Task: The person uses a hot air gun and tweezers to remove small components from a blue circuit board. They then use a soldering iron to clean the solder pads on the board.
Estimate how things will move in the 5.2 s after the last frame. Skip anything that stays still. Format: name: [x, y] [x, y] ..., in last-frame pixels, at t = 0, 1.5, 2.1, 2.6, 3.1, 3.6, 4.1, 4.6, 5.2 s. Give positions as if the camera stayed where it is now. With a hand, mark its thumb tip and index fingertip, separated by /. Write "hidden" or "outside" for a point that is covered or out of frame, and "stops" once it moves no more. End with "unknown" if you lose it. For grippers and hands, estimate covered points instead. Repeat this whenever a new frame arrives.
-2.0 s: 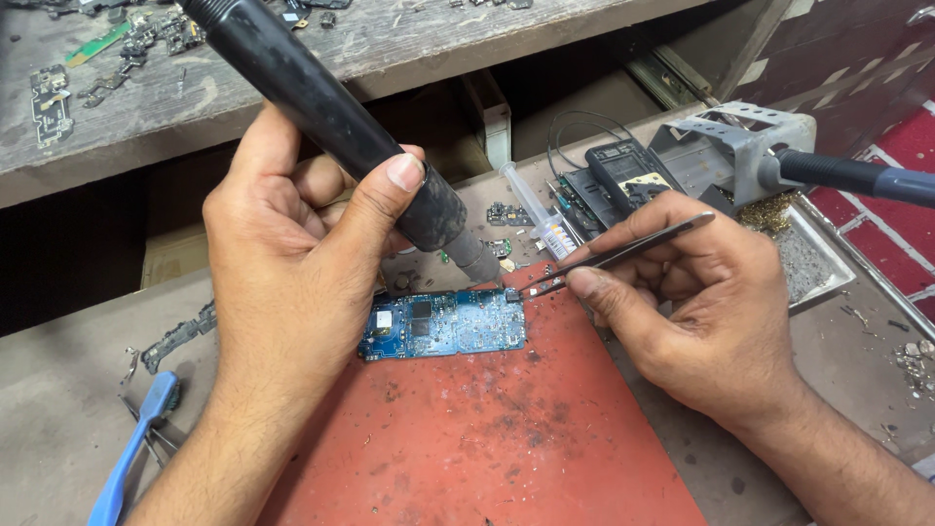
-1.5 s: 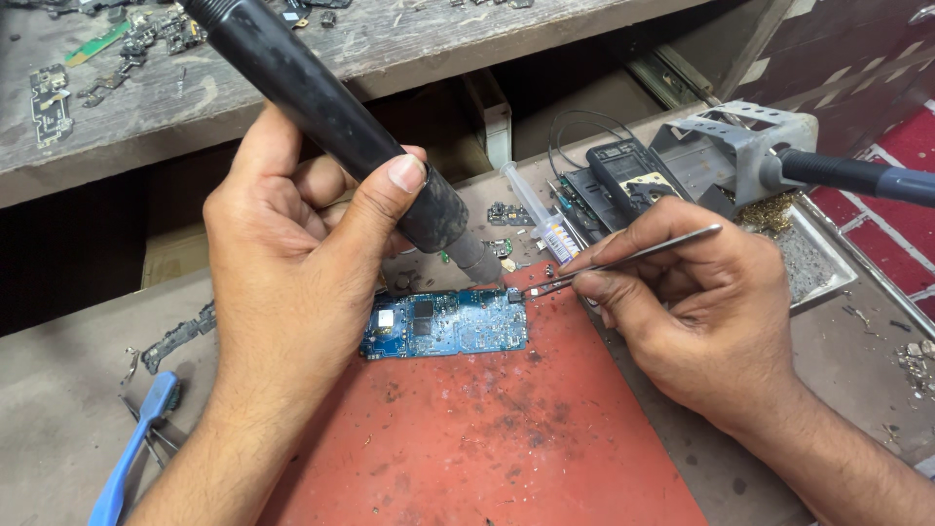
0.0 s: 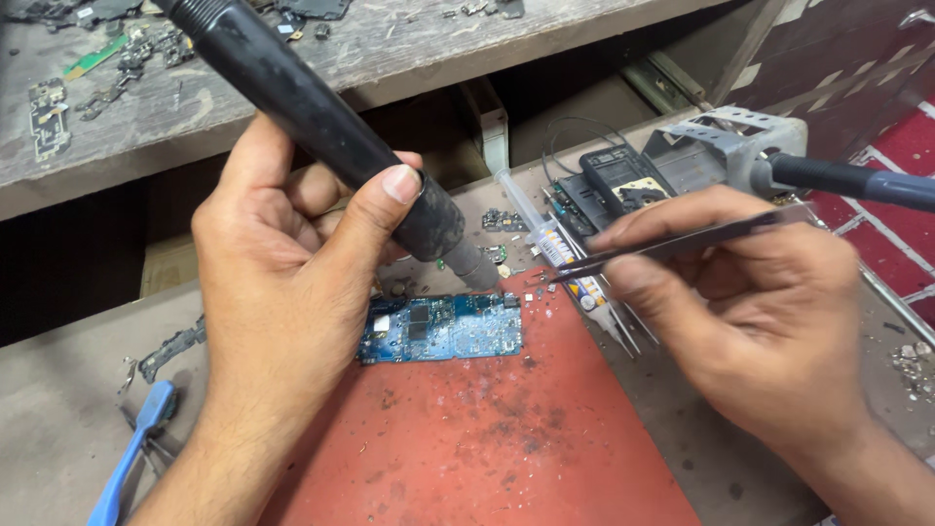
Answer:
black hot air gun: [333, 134] [322, 128] [302, 129] [324, 146] [311, 140] [304, 136] [308, 140] [298, 138] [297, 140]
metal tweezers: [675, 244] hidden hidden [927, 286] [893, 261] [898, 259] [891, 259] [899, 269] [896, 265]
blue-handled soldering iron: [877, 186] [926, 154] outside [934, 269] [905, 261] [902, 256] [894, 255] [895, 264] [900, 266]
left hand: [400, 175]/[358, 101] [404, 183]/[361, 113] [395, 188]/[348, 108] [396, 183]/[349, 127] [393, 176]/[350, 126] [388, 180]/[350, 126] [400, 193]/[353, 127] [395, 190]/[338, 116] [395, 190]/[346, 133]
right hand: [620, 269]/[619, 240] [903, 198]/[914, 181] outside [857, 234]/[855, 221] [839, 232]/[838, 217] [849, 230]/[840, 216] [841, 223]/[830, 206] [842, 238]/[830, 224] [854, 240]/[838, 227]

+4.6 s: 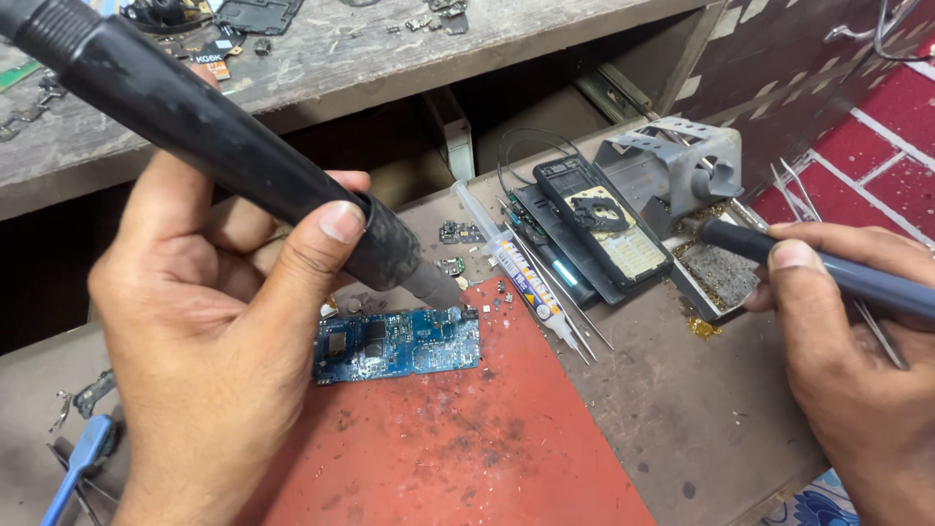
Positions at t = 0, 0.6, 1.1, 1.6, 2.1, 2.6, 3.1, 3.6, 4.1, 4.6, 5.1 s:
black hot air gun: [237, 155] [235, 157] [214, 157] [227, 172] [243, 178] [241, 189] [263, 189] [252, 195] [255, 197] stops
metal tweezers: [843, 278] [841, 273] [857, 208] [668, 184] [639, 228] [567, 204] [506, 191] [479, 190] [474, 191] [463, 197] [461, 199]
blue-handled soldering iron: [839, 273] [844, 275] [872, 240] [710, 232] [634, 212] [566, 158] [491, 144] [452, 138] [445, 133] [428, 141] [425, 138]
left hand: [344, 208]/[283, 131] [344, 208]/[291, 149] [314, 210]/[254, 136] [323, 222]/[251, 122] [328, 235]/[282, 156] [318, 243]/[233, 124] [332, 237]/[227, 107] [326, 230]/[215, 96] [331, 242]/[247, 121] [334, 247]/[250, 126] [338, 252]/[245, 132]
right hand: [791, 248]/[779, 234] [802, 249]/[787, 237] [877, 269]/[858, 266] [653, 247]/[661, 219] [540, 233]/[554, 220] [508, 183]/[516, 197] [452, 182]/[467, 198] [424, 190]/[450, 210] [419, 190]/[445, 209] [408, 208]/[423, 213] [406, 212]/[420, 215]

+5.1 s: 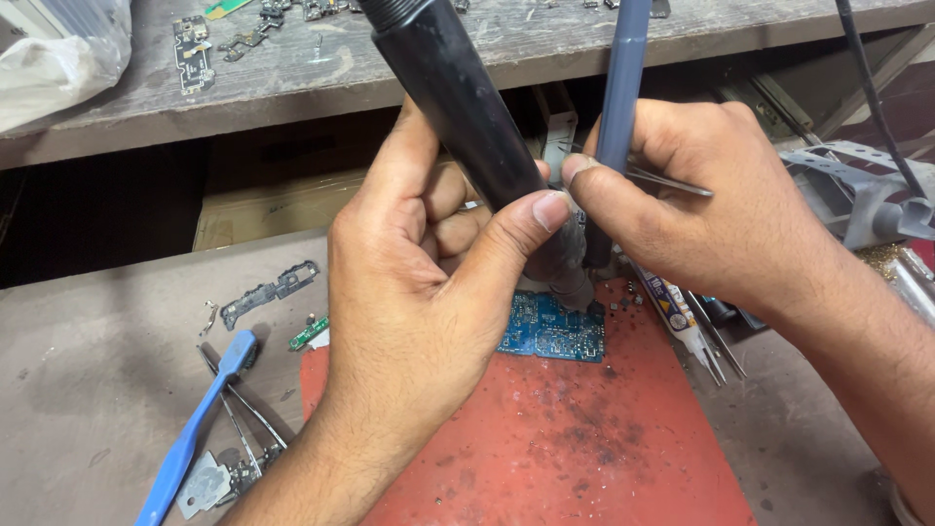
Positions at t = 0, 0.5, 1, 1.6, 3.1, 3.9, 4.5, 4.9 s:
metal tweezers: [640, 174] [638, 172] [646, 167] [644, 161] [648, 161] [651, 160] stops
blue-handled soldering iron: [619, 105] [618, 102] [626, 92] [624, 99] [626, 117] [631, 113] stops
left hand: [547, 202]/[478, 70] [537, 210]/[454, 73] [536, 215]/[467, 82] [548, 212]/[476, 69] stops
right hand: [580, 178]/[586, 184] [572, 172]/[582, 179] [578, 167]/[586, 176] [583, 160]/[596, 180] [587, 159]/[603, 177] [592, 158]/[611, 181] [597, 160]/[623, 186] [594, 158]/[620, 184]

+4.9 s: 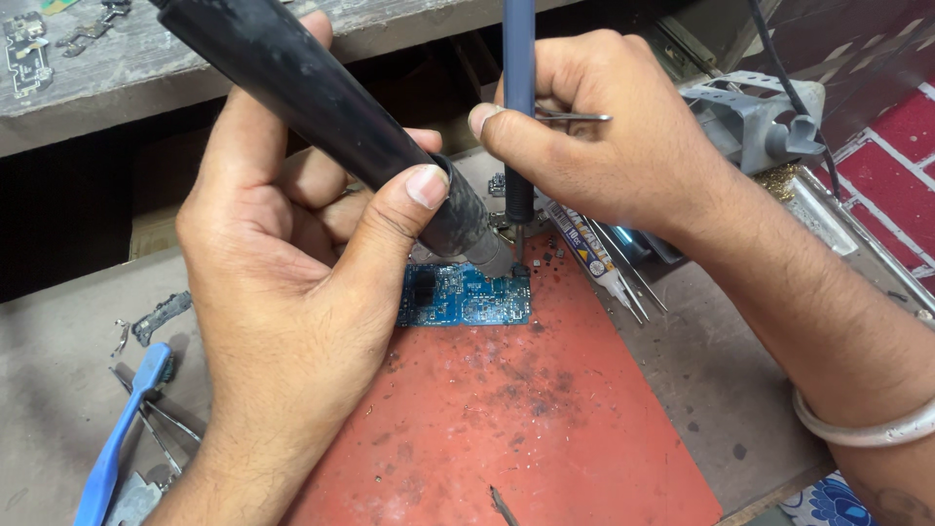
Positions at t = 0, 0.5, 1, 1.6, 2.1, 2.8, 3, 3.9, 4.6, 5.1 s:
metal tweezers: [548, 117] [548, 116] [545, 119] [546, 119] [547, 119] [566, 113] [623, 114] [703, 213] [692, 220] [692, 221]
blue-handled soldering iron: [519, 61] [520, 59] [517, 61] [518, 59] [519, 60] [543, 58] [619, 61] [751, 164] [742, 176] [743, 178]
right hand: [484, 118]/[518, 143] [488, 118]/[519, 145] [488, 119]/[522, 146] [484, 121]/[523, 148] [487, 121]/[526, 150] [496, 114]/[524, 140] [555, 111]/[574, 132] [651, 197]/[637, 205] [640, 209]/[629, 215] [640, 210]/[629, 217]

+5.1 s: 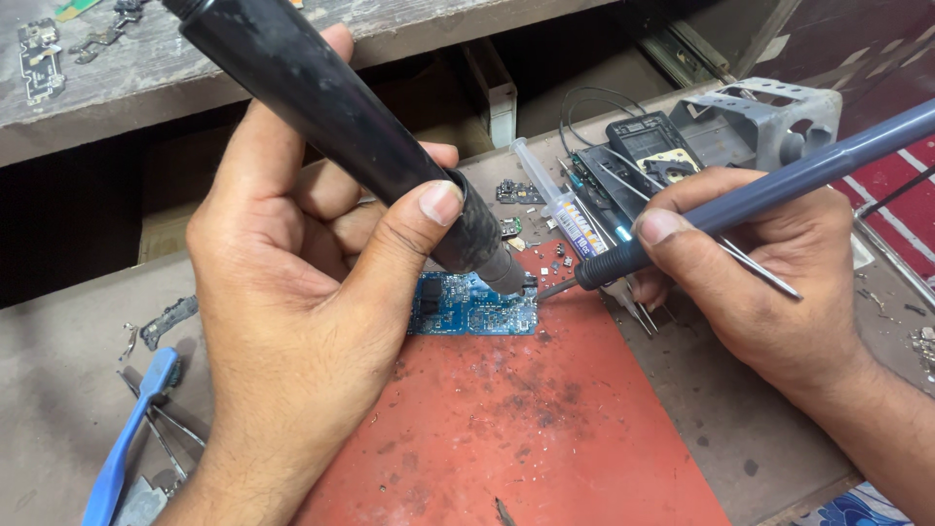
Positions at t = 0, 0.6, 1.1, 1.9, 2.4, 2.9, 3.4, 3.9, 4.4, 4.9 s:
black hot air gun: [352, 129] [355, 128] [359, 133] [358, 133] [360, 132] [361, 134] [369, 142] [362, 137] stops
left hand: [438, 191]/[335, 38] [441, 191]/[338, 38] [449, 195]/[346, 41] [446, 188]/[342, 37] [446, 191]/[344, 42] [443, 193]/[344, 46] [448, 195]/[352, 52] [443, 192]/[347, 53] [444, 199]/[345, 50] [446, 198]/[342, 44]

